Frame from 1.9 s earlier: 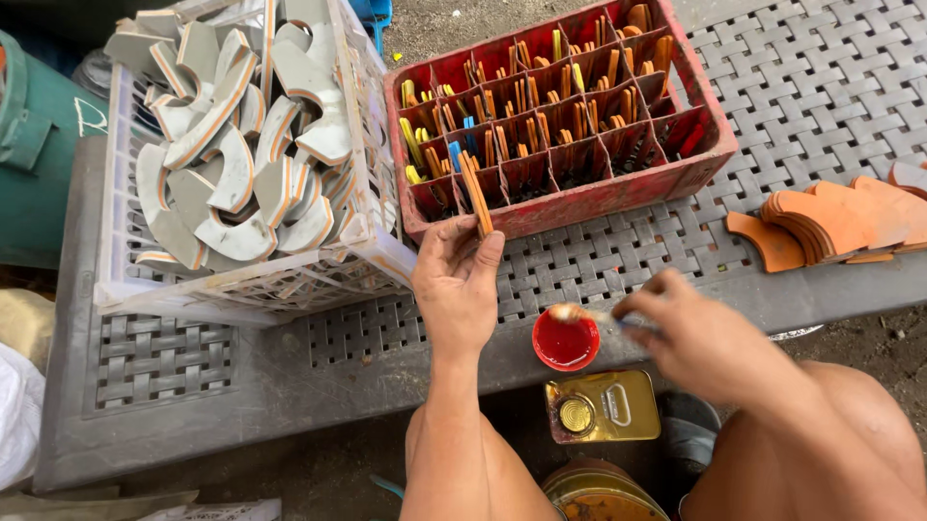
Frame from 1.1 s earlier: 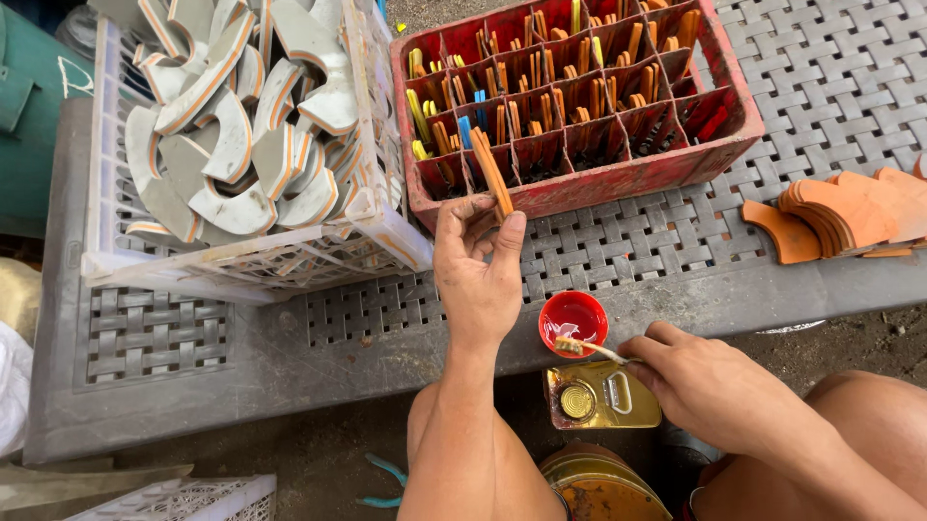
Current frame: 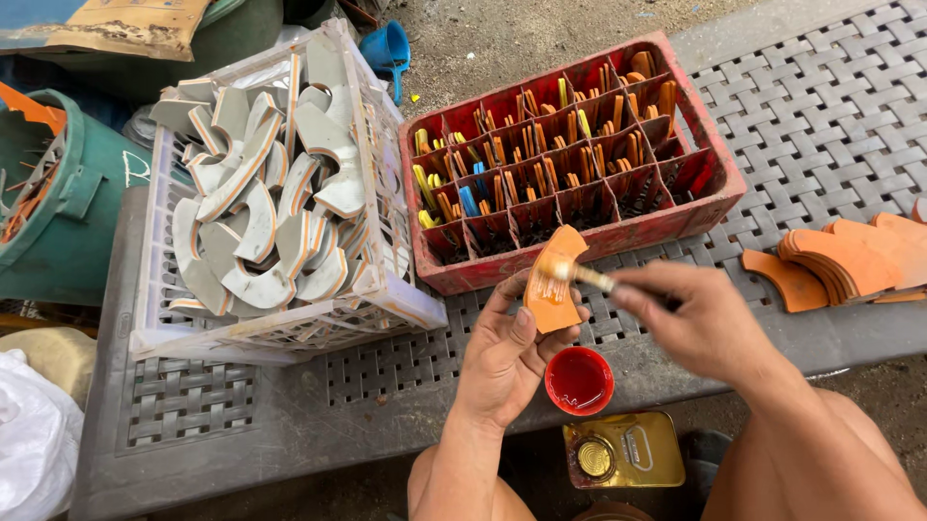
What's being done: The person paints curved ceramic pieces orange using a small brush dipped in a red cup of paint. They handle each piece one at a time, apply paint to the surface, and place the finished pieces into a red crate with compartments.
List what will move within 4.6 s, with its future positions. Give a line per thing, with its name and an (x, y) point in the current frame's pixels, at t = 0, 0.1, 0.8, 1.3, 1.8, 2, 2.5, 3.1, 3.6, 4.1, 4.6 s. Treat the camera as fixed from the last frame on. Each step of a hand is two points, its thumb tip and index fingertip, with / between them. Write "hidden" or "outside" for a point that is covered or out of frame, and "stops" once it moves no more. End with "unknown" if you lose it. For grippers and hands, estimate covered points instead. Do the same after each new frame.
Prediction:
blue and white toothbrush: (611, 285) (624, 251) (653, 234) (637, 280) (636, 315) (664, 261) (659, 292) (647, 346) (667, 338) (669, 313) (645, 327)
small stack of curved orange pieces: (552, 282) (552, 281) (553, 286) (574, 289) (575, 289) (578, 292) (587, 303) (593, 351) (583, 302) (574, 312) (595, 326)
left hand: (523, 314)/(534, 275) (523, 314)/(535, 274) (525, 325)/(536, 279) (577, 330)/(543, 267) (576, 328)/(537, 269) (575, 331)/(547, 279) (580, 336)/(560, 284) (576, 378)/(583, 302) (592, 341)/(598, 287) (559, 337)/(603, 317) (576, 350)/(618, 331)
right hand: (622, 294)/(614, 274) (633, 274)/(628, 254) (657, 255)/(659, 231) (653, 299)/(655, 272) (658, 321)/(650, 291) (677, 282)/(678, 256) (683, 290)/(680, 263) (650, 358)/(625, 315) (611, 353)/(640, 337) (682, 329)/(669, 324) (664, 331)/(649, 307)

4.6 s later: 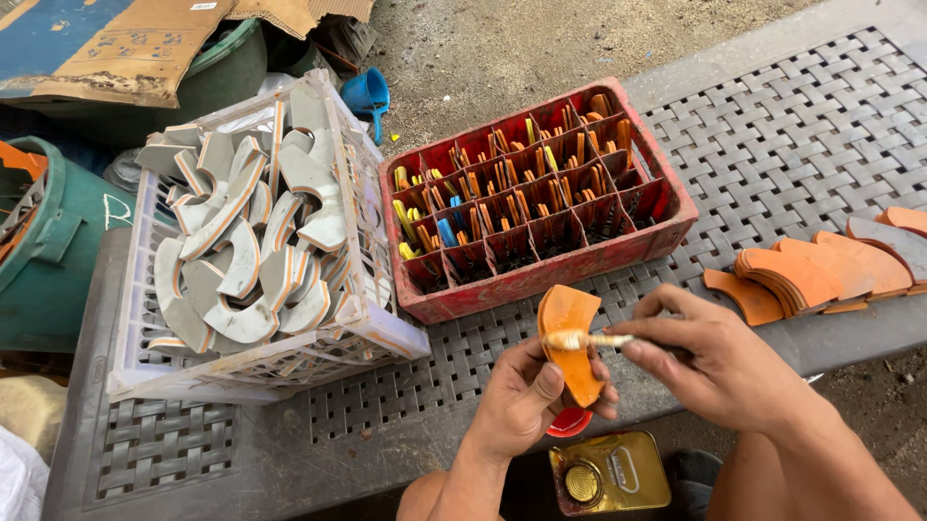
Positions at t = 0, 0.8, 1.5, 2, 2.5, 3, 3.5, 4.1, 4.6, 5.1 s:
blue and white toothbrush: (616, 342) (657, 281) (634, 306) (615, 270) (668, 259) (617, 307) (634, 296) (644, 326) (673, 277) (643, 326)
small stack of curved orange pieces: (568, 342) (560, 333) (530, 312) (570, 307) (594, 312) (560, 310) (569, 307) (582, 309) (605, 318) (592, 313)
left hand: (550, 365)/(590, 346) (542, 360)/(582, 345) (536, 336)/(558, 323) (572, 349)/(567, 331) (594, 353)/(582, 341) (551, 346)/(551, 316) (562, 347)/(535, 296) (564, 347)/(548, 304) (570, 355)/(571, 318) (569, 352)/(559, 315)
right hand: (633, 344)/(619, 322) (664, 306)/(665, 286) (642, 318)/(640, 293) (556, 324)/(568, 277) (598, 299)/(590, 278) (634, 313)/(626, 295) (648, 310)/(647, 283) (661, 334)/(659, 311) (686, 300)/(686, 272) (663, 333)/(658, 307)

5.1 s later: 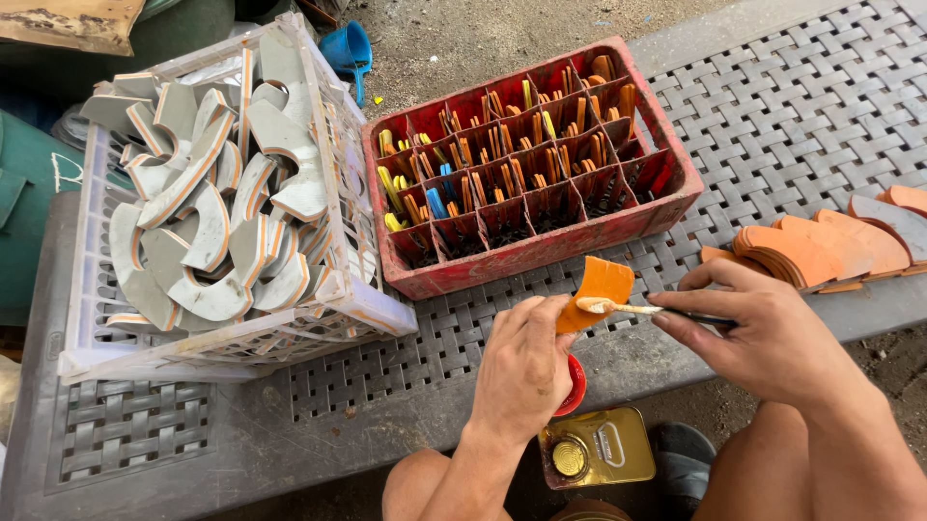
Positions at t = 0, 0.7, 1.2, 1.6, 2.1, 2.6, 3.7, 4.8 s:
blue and white toothbrush: (649, 310) (685, 261) (630, 297) (649, 302) (692, 283) (684, 268) (623, 90) (614, 114)
small stack of curved orange pieces: (597, 295) (564, 276) (523, 279) (522, 287) (553, 325) (554, 312) (620, 130) (620, 110)
left hand: (570, 336)/(563, 298) (567, 320)/(528, 292) (536, 312)/(515, 276) (529, 326)/(511, 269) (522, 351)/(510, 258) (534, 340)/(505, 254) (595, 348)/(591, 297) (602, 365)/(604, 331)
right hand: (670, 317)/(665, 289) (645, 307)/(677, 258) (553, 335)/(564, 295) (573, 332)/(572, 303) (619, 335)/(610, 307) (621, 300)/(606, 279) (621, 140)/(622, 127) (619, 149)/(627, 135)

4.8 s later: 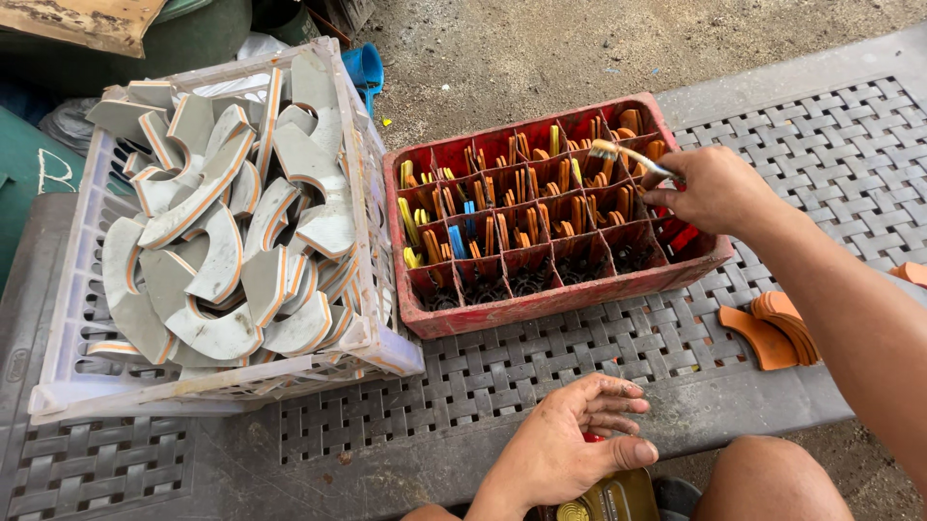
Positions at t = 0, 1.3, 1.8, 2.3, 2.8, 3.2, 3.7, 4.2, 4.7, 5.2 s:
blue and white toothbrush: (647, 165) (733, 301) (710, 337) (683, 298) (665, 305) (673, 305) (696, 305) (677, 337) (666, 326) (666, 336)
small stack of curved orange pieces: (762, 337) (762, 337) (668, 332) (574, 327) (578, 328) (583, 340) (597, 350) (584, 353) (582, 361) (593, 374)
left hand: (652, 448)/(639, 398) (575, 378)/(542, 342) (577, 388)/(551, 358) (574, 371)/(573, 359) (596, 387)/(579, 358) (610, 403)/(592, 368) (629, 443)/(588, 361) (622, 412)/(596, 350) (618, 412)/(584, 370) (611, 433)/(597, 379)
right hand: (651, 201)/(657, 187) (732, 331)/(748, 327) (742, 353)/(740, 334) (611, 339)/(603, 318) (599, 343)/(598, 334) (618, 353)/(604, 342) (651, 365)/(613, 336) (609, 392)/(597, 355) (607, 385)/(597, 361) (619, 402)/(602, 373)

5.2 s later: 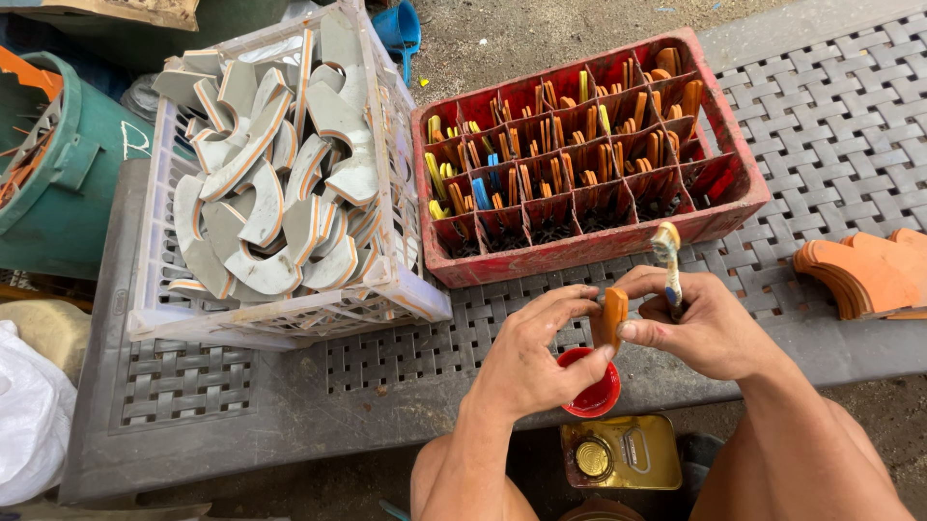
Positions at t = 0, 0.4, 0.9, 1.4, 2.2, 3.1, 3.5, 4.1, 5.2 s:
blue and white toothbrush: (672, 271) (646, 285) (640, 289) (685, 245) (714, 210) (693, 244) (670, 246) (729, 231) (721, 228)
small stack of curved orange pieces: (611, 320) (598, 317) (598, 319) (582, 303) (606, 296) (598, 296) (587, 294) (627, 298) (629, 300)
left hand: (609, 356)/(598, 308) (596, 354)/(591, 311) (596, 351)/(588, 321) (547, 308)/(552, 278) (549, 315)/(543, 255) (577, 310)/(569, 276) (573, 303)/(565, 287) (611, 356)/(577, 302) (567, 313)/(572, 311)
right hand: (622, 332)/(610, 308) (603, 335)/(599, 307) (599, 340)/(603, 309) (638, 298)/(616, 285) (703, 245)/(652, 247) (635, 266)/(622, 276) (622, 272)/(603, 270) (672, 280)/(643, 239) (701, 274)/(645, 238)

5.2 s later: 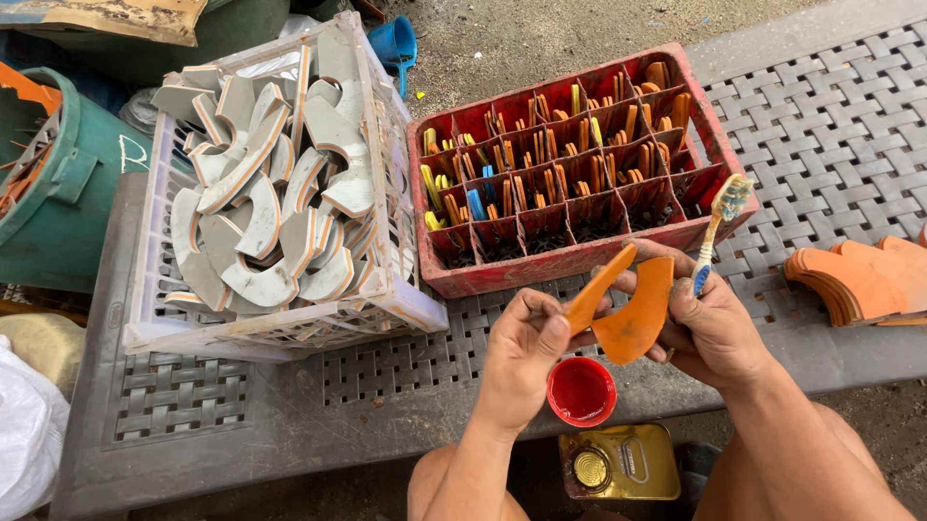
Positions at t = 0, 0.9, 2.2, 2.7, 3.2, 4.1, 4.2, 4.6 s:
blue and white toothbrush: (711, 236) (691, 243) (622, 422) (661, 391) (640, 305) (712, 247) (700, 265) (652, 334)
small stack of curved orange pieces: (623, 307) (622, 306) (502, 260) (514, 267) (579, 295) (594, 293) stops
left hand: (561, 320)/(566, 318) (624, 361)/(600, 343) (503, 289)/(482, 283) (499, 296)/(496, 274) (552, 326)/(576, 289) (600, 348)/(555, 277) stops
right hand: (692, 281)/(638, 246) (656, 282)/(619, 248) (639, 440)/(633, 414) (696, 407)/(685, 420) (654, 323)/(642, 293) (718, 267)/(727, 230) (710, 286)/(718, 253) (667, 355)/(659, 325)

